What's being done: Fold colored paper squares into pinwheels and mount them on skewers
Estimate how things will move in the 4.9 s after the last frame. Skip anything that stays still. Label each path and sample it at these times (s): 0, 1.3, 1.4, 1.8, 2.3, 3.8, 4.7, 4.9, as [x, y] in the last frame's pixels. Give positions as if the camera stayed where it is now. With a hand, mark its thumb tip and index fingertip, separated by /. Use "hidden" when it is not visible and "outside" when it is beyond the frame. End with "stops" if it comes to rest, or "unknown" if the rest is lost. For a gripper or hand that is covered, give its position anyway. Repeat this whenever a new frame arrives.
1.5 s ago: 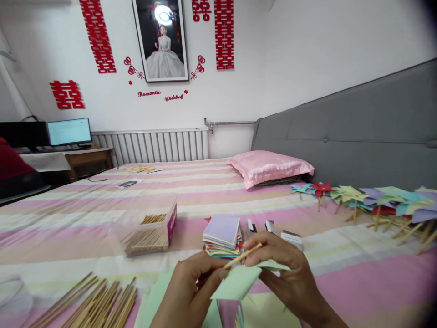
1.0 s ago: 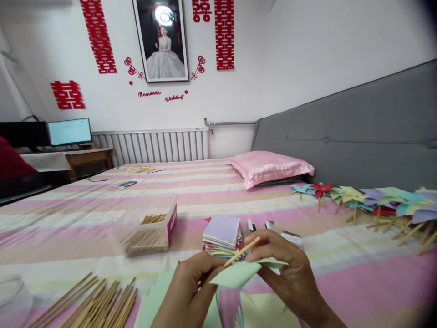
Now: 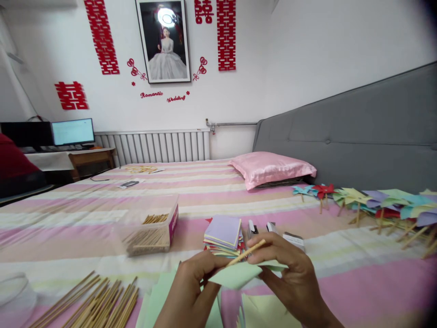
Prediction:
light green paper pinwheel on a skewer: [242, 272] [243, 269] [244, 271] [249, 251] [255, 239] [240, 221] [250, 232] [246, 226]
left hand: [230, 271]/[247, 262] [230, 274]/[249, 271] [232, 277]/[249, 268] [228, 267]/[239, 264] [223, 266]/[231, 280] [229, 263]/[233, 272] [228, 267]/[235, 278] [227, 264]/[233, 275]
right hand: [251, 265]/[250, 264] [255, 260]/[263, 260] [255, 260]/[264, 257] [254, 246]/[262, 235] [261, 233]/[264, 221] [269, 226]/[265, 224] [275, 224]/[276, 223] [270, 227]/[272, 226]

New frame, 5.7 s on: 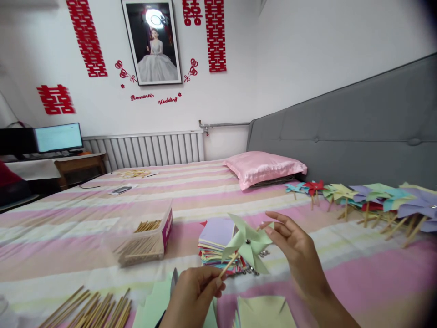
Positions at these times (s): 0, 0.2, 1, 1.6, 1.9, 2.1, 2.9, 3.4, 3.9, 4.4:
light green paper pinwheel on a skewer: [247, 243] [245, 241] [253, 250] [252, 245] [250, 245] [250, 244] [249, 244] [246, 240] [252, 240] [254, 242]
left hand: [223, 277]/[227, 294] [223, 277]/[227, 293] [224, 283]/[228, 301] [227, 281]/[231, 299] [229, 282]/[233, 298] [228, 281]/[232, 297] [226, 281]/[229, 304] [224, 274]/[225, 282] [223, 275]/[225, 283] [228, 281]/[229, 291]
right hand: [267, 226]/[267, 214] [266, 227]/[268, 217] [270, 227]/[265, 214] [261, 235]/[260, 223] [251, 241]/[249, 241] [251, 242]/[248, 238] [251, 240]/[245, 236] [263, 229]/[266, 219] [259, 235]/[258, 250] [255, 236]/[260, 254]

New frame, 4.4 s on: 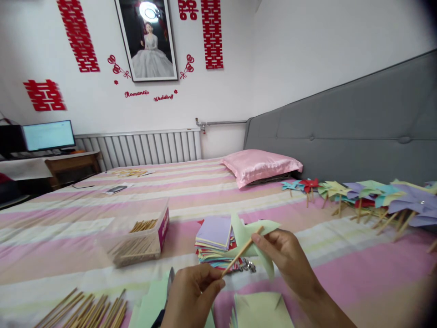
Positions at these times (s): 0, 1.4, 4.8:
light green paper pinwheel on a skewer: [250, 241] [226, 219] hidden
left hand: [224, 280]/[225, 290] [229, 266]/[232, 270] unknown
right hand: [251, 235]/[256, 252] [240, 247]/[240, 251] unknown

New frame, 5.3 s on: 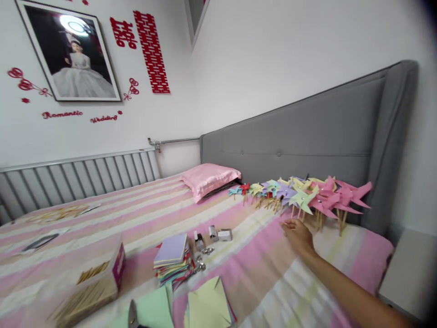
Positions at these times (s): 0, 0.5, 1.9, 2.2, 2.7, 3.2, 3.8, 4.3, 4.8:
pale yellow paper square with diagonal slits: [208, 306] [208, 306] [210, 317] [207, 312] [208, 312] [207, 310] [199, 284] [193, 278] [191, 280]
right hand: [279, 223]/[281, 220] [206, 294]/[199, 277] [215, 287]/[204, 289] [212, 283]/[206, 289] [208, 289]/[197, 279] [209, 306]/[197, 282] [201, 273]/[197, 270] [200, 262]/[199, 254] [197, 258]/[195, 251]

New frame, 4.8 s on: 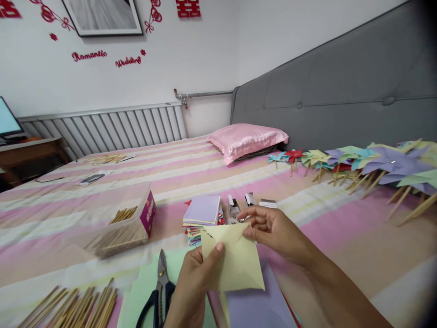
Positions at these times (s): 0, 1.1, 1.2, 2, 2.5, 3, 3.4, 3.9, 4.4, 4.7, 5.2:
pale yellow paper square with diagonal slits: [232, 258] [236, 219] [234, 219] [226, 255] [229, 261] [228, 260] [230, 260] [231, 260] [229, 256] stops
left hand: [225, 240]/[236, 239] [196, 234]/[201, 221] [188, 230]/[210, 228] [211, 239]/[222, 234] [218, 242]/[230, 247] [222, 245]/[233, 249] [230, 245]/[239, 242] [240, 257]/[237, 240] [236, 253]/[234, 239] stops
right hand: [243, 229]/[238, 219] [252, 214]/[248, 213] [253, 217]/[250, 218] [248, 259]/[242, 263] [247, 271]/[243, 270] [239, 261]/[244, 265] [240, 261]/[246, 266] [241, 261]/[245, 266] [238, 248]/[238, 252] stops

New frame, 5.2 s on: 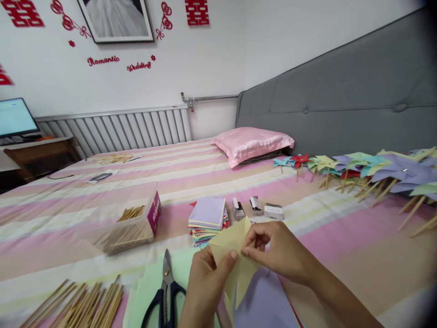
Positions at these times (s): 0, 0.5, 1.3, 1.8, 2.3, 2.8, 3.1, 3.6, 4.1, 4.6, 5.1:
pale yellow paper square with diagonal slits: [236, 254] [235, 256] [232, 255] [209, 247] [213, 249] [215, 247] [215, 246] [215, 245] stops
left hand: [243, 252]/[242, 238] [246, 258]/[241, 241] [239, 253]/[235, 236] [213, 239]/[205, 224] [217, 242]/[212, 227] [224, 246]/[213, 222] [227, 246]/[217, 224] [225, 245]/[214, 222] [225, 240]/[216, 221] [227, 241]/[220, 228] [228, 241]/[217, 225]
right hand: [247, 249]/[246, 253] [246, 253]/[244, 258] [248, 230]/[241, 218] [244, 267]/[232, 266] [233, 271]/[228, 267] [230, 256]/[234, 264] [229, 254]/[236, 263] [231, 250]/[241, 259] [231, 245]/[242, 254] [232, 246]/[242, 253] [230, 247]/[239, 255]

